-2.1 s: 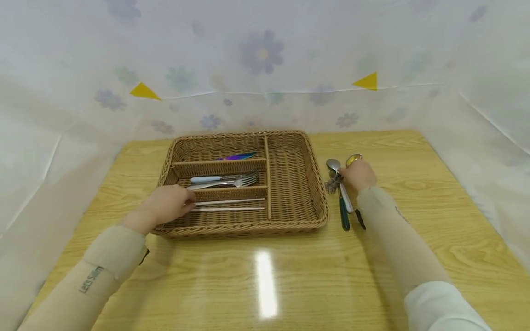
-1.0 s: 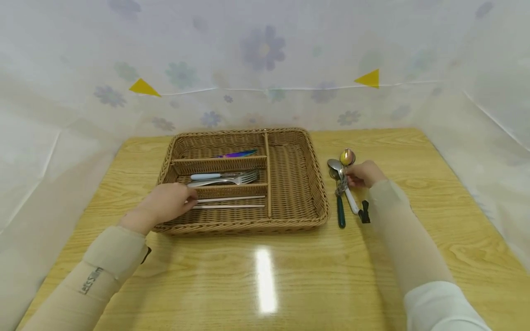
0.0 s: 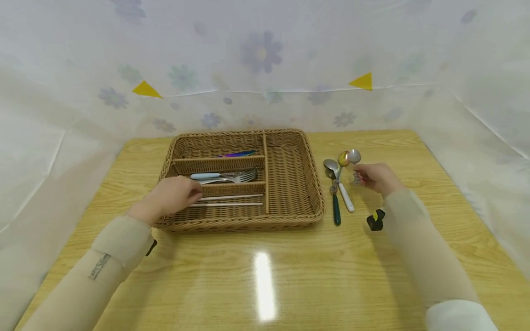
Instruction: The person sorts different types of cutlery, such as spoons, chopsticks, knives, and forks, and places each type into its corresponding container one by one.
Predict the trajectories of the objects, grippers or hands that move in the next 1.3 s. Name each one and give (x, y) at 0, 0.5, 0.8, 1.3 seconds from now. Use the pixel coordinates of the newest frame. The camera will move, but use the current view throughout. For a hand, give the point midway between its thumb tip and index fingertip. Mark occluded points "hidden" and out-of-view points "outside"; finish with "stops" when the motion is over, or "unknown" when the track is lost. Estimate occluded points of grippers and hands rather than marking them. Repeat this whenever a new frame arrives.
ornate silver spoon: (356, 167) (331, 162) (315, 161) (313, 162)
left hand: (204, 196) (219, 186) (232, 180) (239, 173)
right hand: (355, 168) (333, 160) (317, 162) (313, 167)

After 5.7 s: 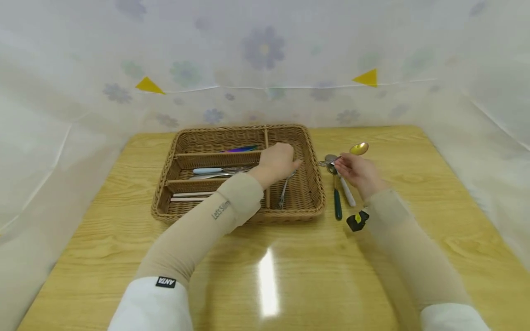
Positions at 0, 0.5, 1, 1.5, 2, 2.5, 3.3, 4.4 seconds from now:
iridescent gold spoon: (343, 156) (328, 159) (326, 157) (305, 157) (283, 161) (281, 169) hidden (277, 191)
white-handled silver spoon: (342, 180) (342, 180) (342, 180) (342, 180) (342, 180) (342, 180) (345, 182) (345, 161)
left hand: (298, 167) (316, 164) (313, 169) (293, 168) (278, 171) (288, 183) (288, 185) (291, 171)
right hand: (343, 154) (326, 157) (320, 158) (329, 161) (351, 161) (356, 163) (344, 174) (343, 158)

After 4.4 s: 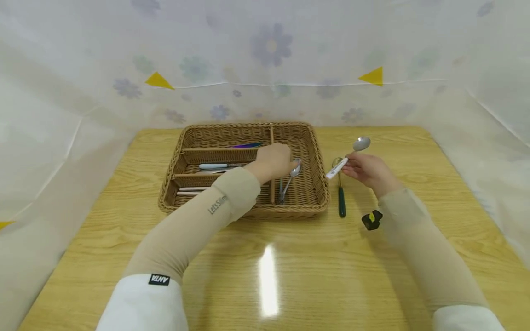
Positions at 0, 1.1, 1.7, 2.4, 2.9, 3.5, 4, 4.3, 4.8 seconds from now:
white-handled silver spoon: (348, 157) (323, 153) (303, 153) (295, 171) (290, 179) (291, 189) stops
green-handled gold spoon: (340, 188) (340, 188) (340, 188) (340, 188) (344, 184) (345, 182) (357, 163) (338, 161) (306, 158)
left hand: (295, 167) (297, 164) (290, 168) (292, 185) (292, 183) (283, 173) (305, 175) (319, 176) (296, 173)
right hand: (347, 156) (325, 153) (337, 156) (353, 163) (343, 179) (344, 179) (357, 157) (336, 158) (330, 165)

